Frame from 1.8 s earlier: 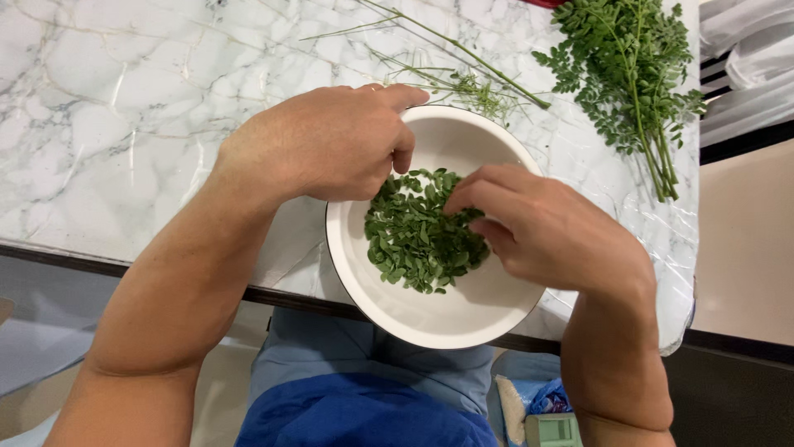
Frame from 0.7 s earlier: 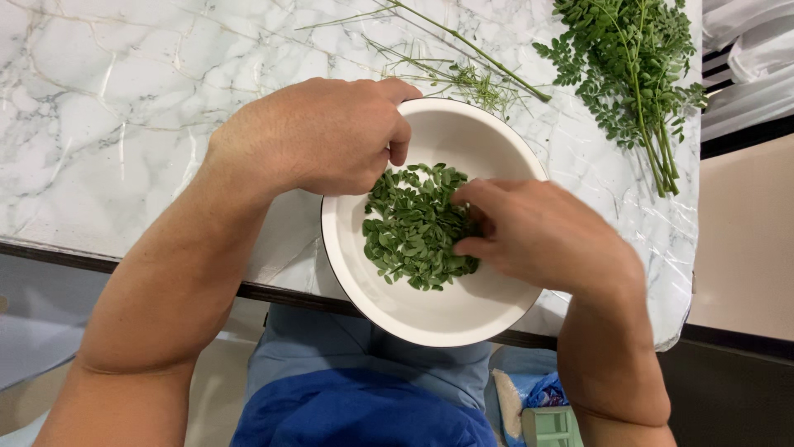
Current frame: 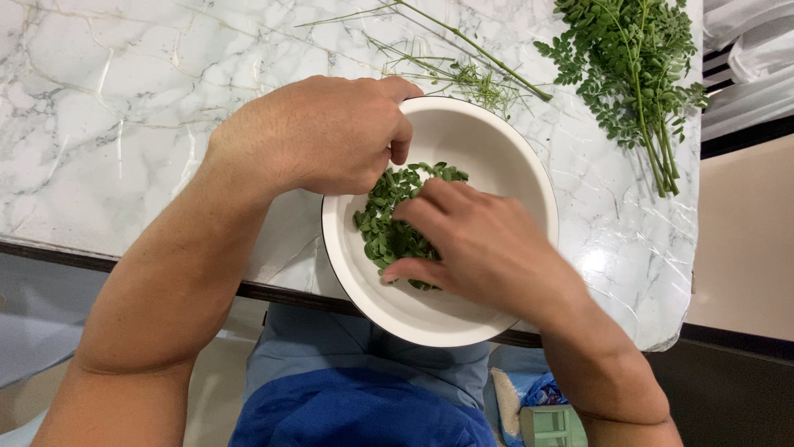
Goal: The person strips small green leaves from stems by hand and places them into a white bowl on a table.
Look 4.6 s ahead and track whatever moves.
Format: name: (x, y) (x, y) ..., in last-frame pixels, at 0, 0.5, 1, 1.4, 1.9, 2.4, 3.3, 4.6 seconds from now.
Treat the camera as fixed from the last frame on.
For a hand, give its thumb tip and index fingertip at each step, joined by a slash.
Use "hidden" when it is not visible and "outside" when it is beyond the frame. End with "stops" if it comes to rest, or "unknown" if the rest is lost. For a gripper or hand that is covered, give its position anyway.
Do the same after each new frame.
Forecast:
leafy green moringa sprig: hidden hidden hidden hidden hidden hidden (658, 72) (663, 30)
left hand: (385, 174)/(383, 158) (374, 159)/(385, 159) (368, 156)/(384, 161) (371, 164)/(385, 158) (366, 161)/(386, 156) (379, 162)/(393, 157) (445, 106)/(476, 114) (434, 78)/(460, 91)
right hand: (393, 278)/(407, 219) (455, 222)/(435, 202) (443, 240)/(433, 220) (447, 220)/(415, 194) (404, 234)/(403, 201) (451, 234)/(435, 213) (670, 137)/(665, 130) (677, 113)/(673, 110)

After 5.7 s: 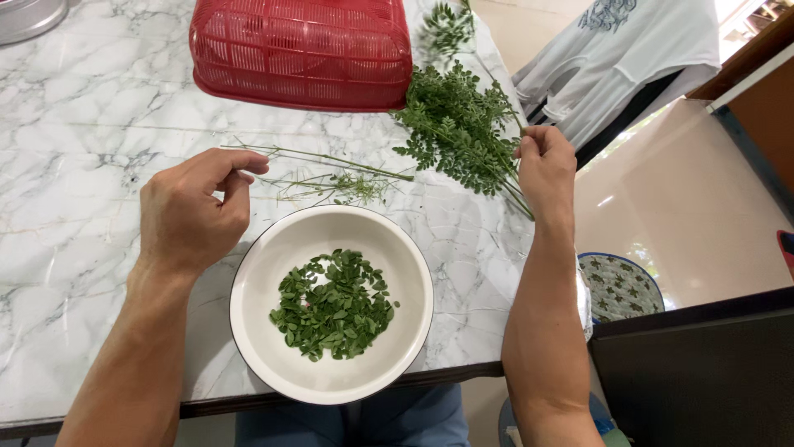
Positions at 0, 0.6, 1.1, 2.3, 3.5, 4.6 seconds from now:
leafy green moringa sprig: (471, 60) (312, 124) (281, 170) (186, 196) (294, 225) (269, 227)
left hand: (235, 171)/(257, 163) (342, 184)/(342, 146) (269, 173)/(275, 163) (215, 158)/(228, 153) (315, 241)/(326, 230) (296, 204)/(310, 198)
right hand: (529, 136)/(522, 133) (437, 180)/(437, 174) (387, 193)/(378, 173) (452, 137)/(450, 138) (341, 235)/(342, 232) (367, 179)/(385, 181)

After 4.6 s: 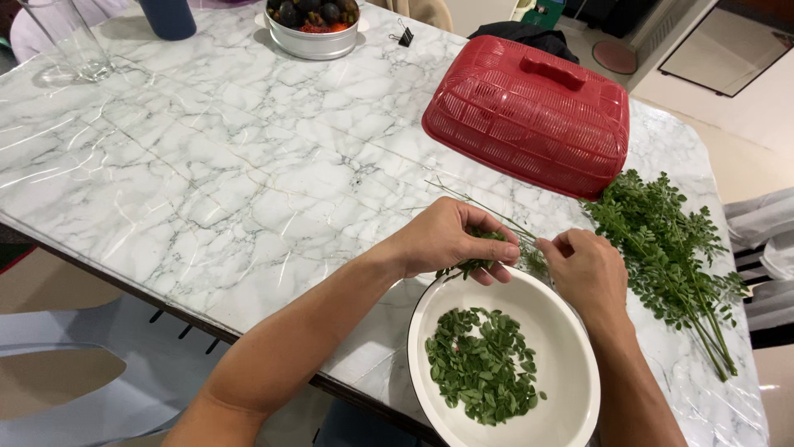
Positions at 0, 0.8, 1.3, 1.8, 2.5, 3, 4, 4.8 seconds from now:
leafy green moringa sprig: (474, 258) (475, 268) (486, 276) (486, 291) (499, 284) (508, 282) (517, 283) (484, 282)
left hand: (511, 249)/(515, 248) (512, 258)/(517, 259) (515, 275)/(518, 274) (514, 299)/(532, 278) (503, 282)/(507, 278) (505, 301)/(511, 278) (508, 273)/(512, 270) (483, 274)/(484, 272)
right hand: (542, 247)/(556, 255) (571, 253)/(572, 239) (510, 298)/(518, 254) (505, 308)/(511, 277) (511, 298)/(511, 277) (521, 296)/(519, 277) (544, 297)/(542, 279) (516, 327)/(503, 310)

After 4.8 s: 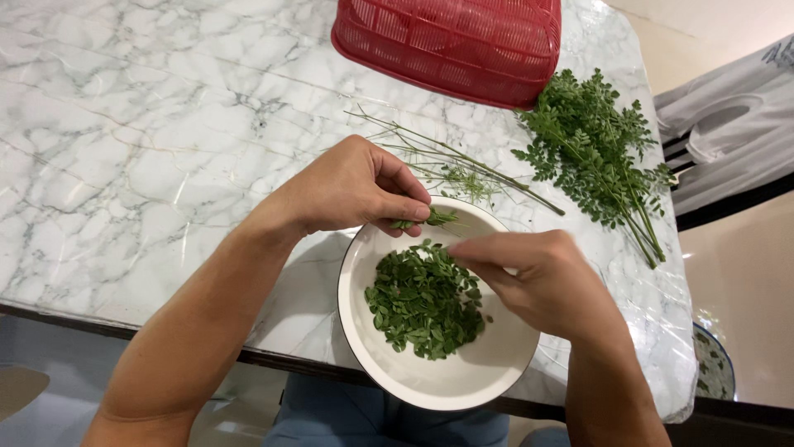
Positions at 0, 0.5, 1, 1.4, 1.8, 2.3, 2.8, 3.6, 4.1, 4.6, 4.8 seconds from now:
leafy green moringa sprig: (426, 220) (425, 234) (441, 233) (456, 230) (459, 231) (462, 226) (451, 223) (444, 222) (446, 227) (444, 211) hidden
left hand: (423, 212)/(424, 209) (439, 220)/(442, 219) (446, 214)/(450, 210) (444, 221)/(451, 214) (447, 219)/(451, 212) (444, 219)/(451, 214) (422, 212)/(425, 208) (433, 222)/(438, 219) (448, 241)/(459, 213) (444, 214)/(450, 214) (435, 189)/(438, 186)
right hand: (463, 264)/(449, 247) (441, 240)/(440, 210) (454, 226)/(453, 202) (455, 229)/(455, 210) (458, 231)/(457, 214) (472, 233)/(468, 215) (483, 237)/(483, 221) (466, 246)/(476, 214) (465, 239)/(461, 227) (478, 223)/(468, 219) (510, 167)/(508, 157)

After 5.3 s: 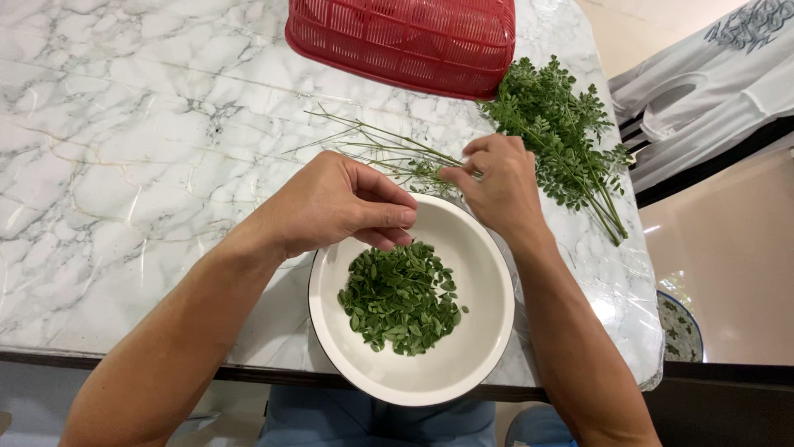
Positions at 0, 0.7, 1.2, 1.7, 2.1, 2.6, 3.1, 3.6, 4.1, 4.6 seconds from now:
leafy green moringa sprig: hidden hidden (413, 223) (415, 224) (401, 212) (406, 210) (407, 216) (411, 222) hidden hidden
left hand: (407, 211)/(414, 207) (405, 228)/(415, 180) (408, 230)/(413, 228) (402, 223)/(402, 233) (391, 212)/(392, 222) (396, 209)/(395, 221) (400, 223)/(403, 225) (407, 224)/(403, 229) (398, 235)/(402, 240) (380, 222)/(371, 220)
right hand: (446, 175)/(462, 177) (408, 253)/(405, 220) (425, 232)/(421, 218) (430, 235)/(425, 221) (445, 234)/(439, 218) (419, 233)/(427, 199) (422, 222)/(421, 212) (419, 223)/(414, 214) (456, 166)/(448, 166) (447, 165)/(458, 151)

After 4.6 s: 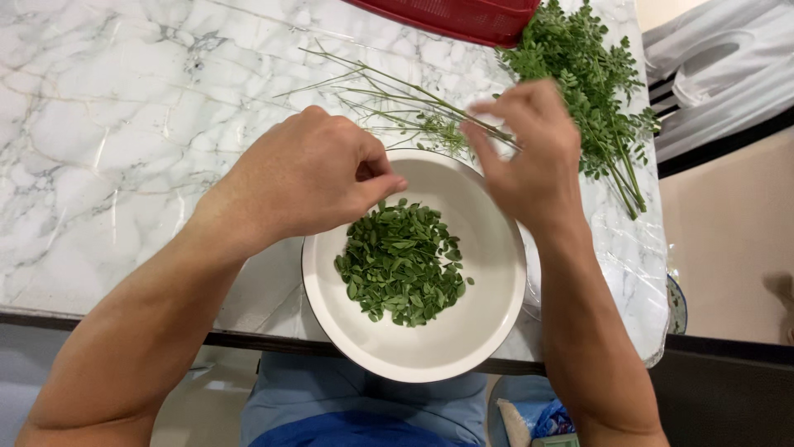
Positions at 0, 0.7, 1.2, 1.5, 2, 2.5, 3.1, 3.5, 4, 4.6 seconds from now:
left hand: (393, 186)/(382, 183) (393, 209)/(377, 194) (376, 212)/(378, 216) (385, 214)/(388, 213) (373, 214)/(370, 211) (376, 220)/(374, 217) (371, 236)/(379, 223) (382, 244)/(364, 232) (401, 222)/(366, 246) (403, 233)/(387, 243)
right hand: (471, 126)/(484, 110) (420, 218)/(425, 208) (426, 225)/(427, 205) (418, 238)/(416, 187) (419, 223)/(419, 213) (401, 233)/(401, 206) (470, 121)/(473, 107) (430, 263)/(439, 255) (449, 245)/(450, 234) (416, 253)/(403, 208)

